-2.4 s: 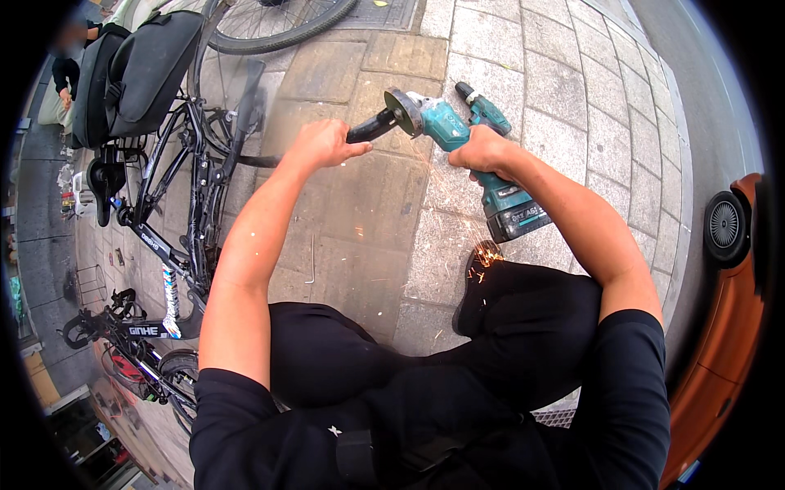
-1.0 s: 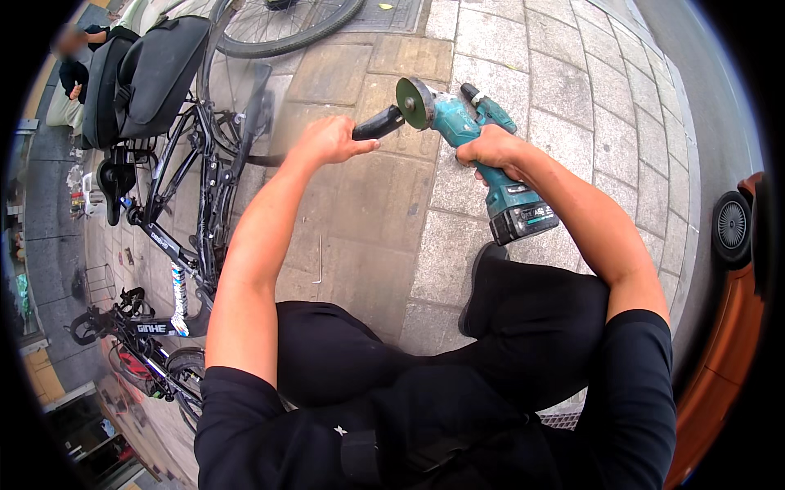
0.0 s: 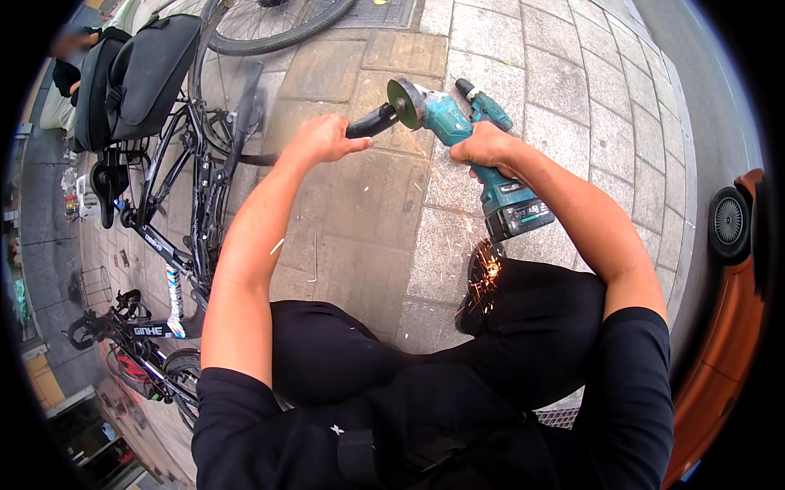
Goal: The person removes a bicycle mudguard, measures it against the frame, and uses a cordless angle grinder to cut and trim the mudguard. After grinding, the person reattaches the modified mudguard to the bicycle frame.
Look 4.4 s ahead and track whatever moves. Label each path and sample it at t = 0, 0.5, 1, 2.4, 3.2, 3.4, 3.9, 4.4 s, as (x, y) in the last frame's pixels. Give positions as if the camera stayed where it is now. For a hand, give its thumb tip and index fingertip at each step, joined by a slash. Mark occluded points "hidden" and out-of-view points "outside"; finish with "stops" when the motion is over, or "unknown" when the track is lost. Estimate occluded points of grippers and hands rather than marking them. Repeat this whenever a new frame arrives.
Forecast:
teal cordless angle grinder: (467, 145) (467, 146) (467, 148) (469, 150) (457, 124) stops
black curved bicycle mudguard: (356, 127) (355, 129) (355, 127) (355, 128) (353, 146) stops
left hand: (372, 147)/(338, 145) (372, 147)/(338, 145) (371, 146)/(338, 144) (372, 146)/(338, 144) (364, 162)/(336, 157) stops
right hand: (455, 157)/(465, 155) (452, 158)/(461, 159) (453, 160)/(462, 161) (458, 163)/(468, 165) (453, 141)/(461, 136) (449, 140)/(458, 134) stops

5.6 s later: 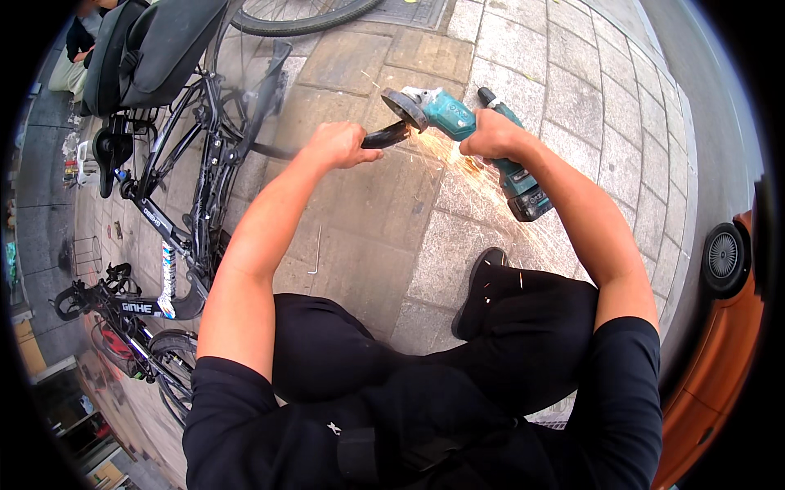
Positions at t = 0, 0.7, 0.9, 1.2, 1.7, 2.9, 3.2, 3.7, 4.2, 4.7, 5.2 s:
teal cordless angle grinder: (473, 132) (473, 133) (479, 136) (485, 142) (483, 141) (480, 154) (479, 151) (478, 154) (478, 151) (479, 146) (480, 155)
black curved bicycle mudguard: (370, 141) (371, 138) (370, 136) (374, 130) (374, 129) (376, 128) stops
left hand: (379, 157)/(352, 150) (381, 155)/(353, 148) (382, 153)/(355, 146) (386, 149)/(356, 143) (386, 148)/(356, 142) (390, 145)/(357, 140) stops
right hand: (465, 147)/(476, 143) (465, 148)/(477, 143) (472, 151)/(484, 147) (472, 150)/(481, 153) (468, 151)/(478, 155) (464, 163)/(474, 163) (464, 161)/(474, 160) (464, 163)/(472, 163) (464, 163)/(474, 164) (467, 159)/(478, 161) (466, 166)/(476, 167)

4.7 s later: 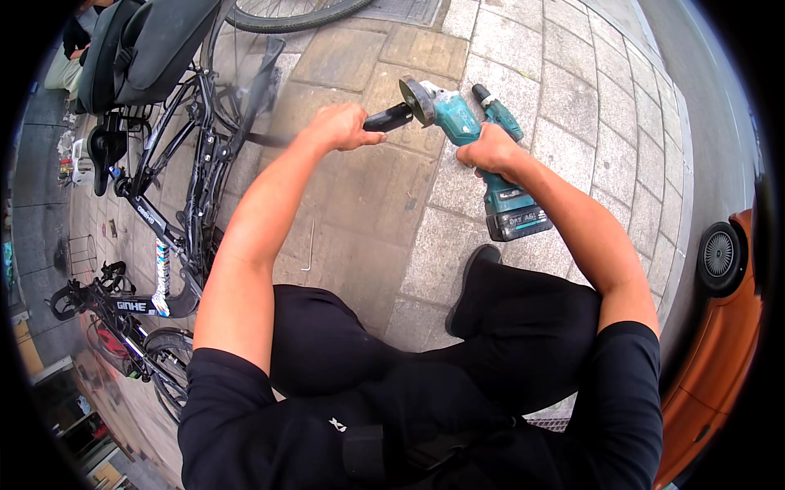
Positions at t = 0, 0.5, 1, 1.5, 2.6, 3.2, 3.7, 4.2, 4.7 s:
teal cordless angle grinder: (472, 142) (473, 151) (474, 149) (473, 150) (469, 156) (473, 151) (466, 150) (461, 157) (473, 140)
black curved bicycle mudguard: (372, 122) (373, 120) (376, 117) (376, 116) (377, 112) (378, 115) (379, 115) (384, 112) (378, 127)
left hand: (384, 141)/(352, 136) (386, 138)/(353, 134) (388, 135)/(357, 133) (389, 133)/(358, 130) (392, 129)/(360, 127) (391, 133)/(358, 130) (391, 134)/(358, 130) (396, 129)/(366, 126) (385, 142)/(361, 135)
right hand: (460, 155)/(472, 157) (460, 162)/(470, 163) (459, 160)/(469, 163) (457, 162)/(466, 165) (453, 163)/(458, 167) (458, 162)/(467, 165) (447, 156)/(457, 159) (440, 156)/(446, 160) (453, 145)/(458, 149)

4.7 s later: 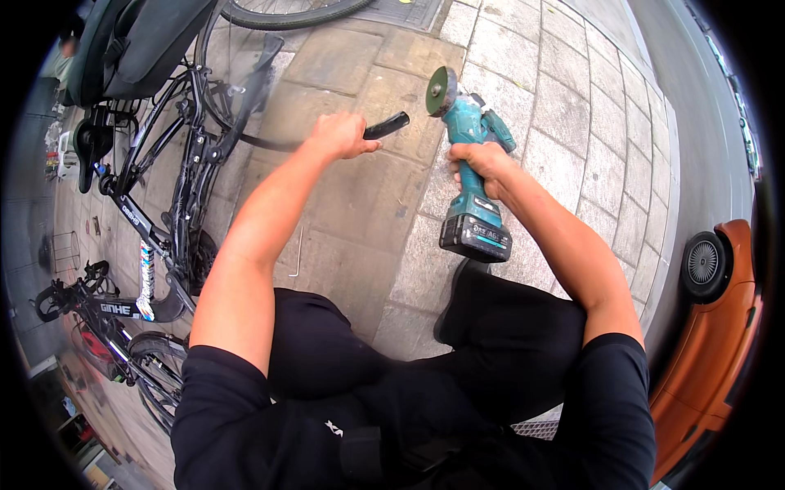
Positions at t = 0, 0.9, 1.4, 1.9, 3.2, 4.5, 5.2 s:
teal cordless angle grinder: (469, 149) (584, 223) (581, 272) (590, 266) hidden hidden (556, 265)
black curved bicycle mudguard: (372, 132) (353, 147) (350, 149) (346, 146) (207, 161) (173, 192) (173, 189)
left hand: (379, 147)/(354, 139) (357, 157)/(343, 151) (351, 159)/(341, 153) (349, 154)/(343, 147) (258, 176)/(254, 172) (159, 175)/(165, 176) (164, 183)/(158, 189)
right hand: (449, 154)/(453, 158) (573, 219)/(573, 228) (572, 264)/(573, 271) (583, 263)/(589, 275) (295, 182)/(300, 175) (359, 197)/(366, 181) (360, 205)/(369, 193)

